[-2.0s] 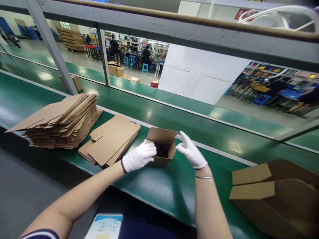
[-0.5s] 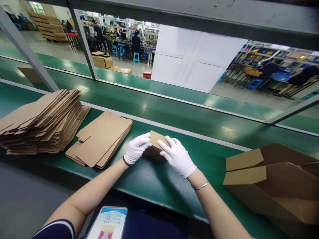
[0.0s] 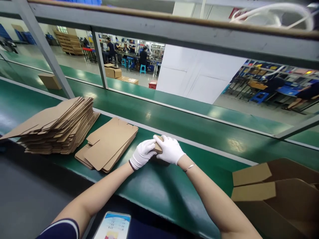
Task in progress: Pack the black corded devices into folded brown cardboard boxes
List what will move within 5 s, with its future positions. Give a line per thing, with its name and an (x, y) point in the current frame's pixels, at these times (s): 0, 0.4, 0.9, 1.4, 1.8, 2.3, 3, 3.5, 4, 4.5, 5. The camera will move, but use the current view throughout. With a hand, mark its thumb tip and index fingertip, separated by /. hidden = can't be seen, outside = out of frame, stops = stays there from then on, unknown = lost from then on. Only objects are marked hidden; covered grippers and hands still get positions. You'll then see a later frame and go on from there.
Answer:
small brown cardboard box: (159, 150) (174, 123) (172, 125) stops
small brown cardboard box: (111, 141) (111, 141) (103, 141) (169, 161) (179, 176) (175, 179) (178, 168) (170, 158) (164, 151) (165, 148) (157, 144)
left hand: (154, 153)/(156, 145) (144, 153)/(145, 144) (136, 129)/(133, 128) (166, 122)/(157, 102) (161, 133)/(171, 136) (160, 155)/(154, 149) (165, 155)/(168, 161) unknown
right hand: (157, 155)/(155, 137) (175, 129)/(171, 118) (161, 148)/(161, 142) unknown

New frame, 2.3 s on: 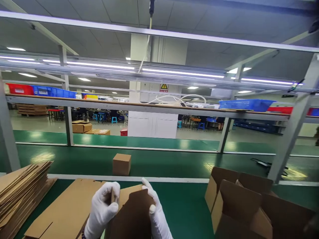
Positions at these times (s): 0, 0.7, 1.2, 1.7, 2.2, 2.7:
small brown cardboard box: (131, 214) (136, 203) (132, 198) (128, 195) (133, 194) (128, 193)
left hand: (119, 196)/(116, 194) (125, 196)/(131, 203) unknown
right hand: (152, 202)/(144, 187) (150, 204)/(145, 208) (161, 179)/(158, 173) (149, 190)/(147, 184) (143, 188)/(145, 182) (143, 194)/(139, 188)

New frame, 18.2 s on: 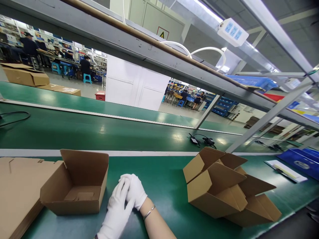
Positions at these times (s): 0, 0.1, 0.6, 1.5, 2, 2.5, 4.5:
black corded device: (206, 141) (206, 141) (206, 141) (206, 141) (194, 127) hidden hidden
left hand: (128, 196)/(129, 180) (128, 196)/(128, 180) (128, 197)/(129, 180) (141, 213)/(141, 205) unknown
right hand: (121, 186)/(120, 182) (122, 186)/(120, 182) (122, 185)/(120, 182) (167, 148)/(169, 144) (177, 143)/(179, 141) unknown

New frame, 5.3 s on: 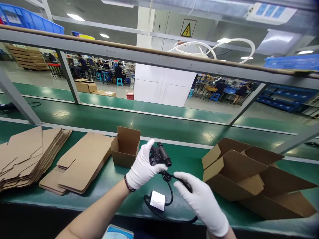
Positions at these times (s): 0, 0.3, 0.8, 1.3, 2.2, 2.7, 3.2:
small brown cardboard box: (126, 148) (126, 148) (126, 148) (126, 148) (136, 149) stops
black corded device: (159, 159) (162, 173) (142, 163) (126, 142) (136, 167) (144, 170) (163, 174)
left hand: (167, 167)/(152, 140) (161, 192)/(158, 148) (152, 172)/(127, 151) (116, 142)/(106, 129) (124, 153)/(124, 142) (154, 199)/(159, 190) (167, 188)/(165, 177)
right hand: (176, 182)/(173, 175) (166, 164)/(169, 163) (153, 159)/(152, 156) (134, 137)/(133, 131) (129, 155)/(128, 155) (166, 182)/(161, 181) (182, 172)/(180, 172)

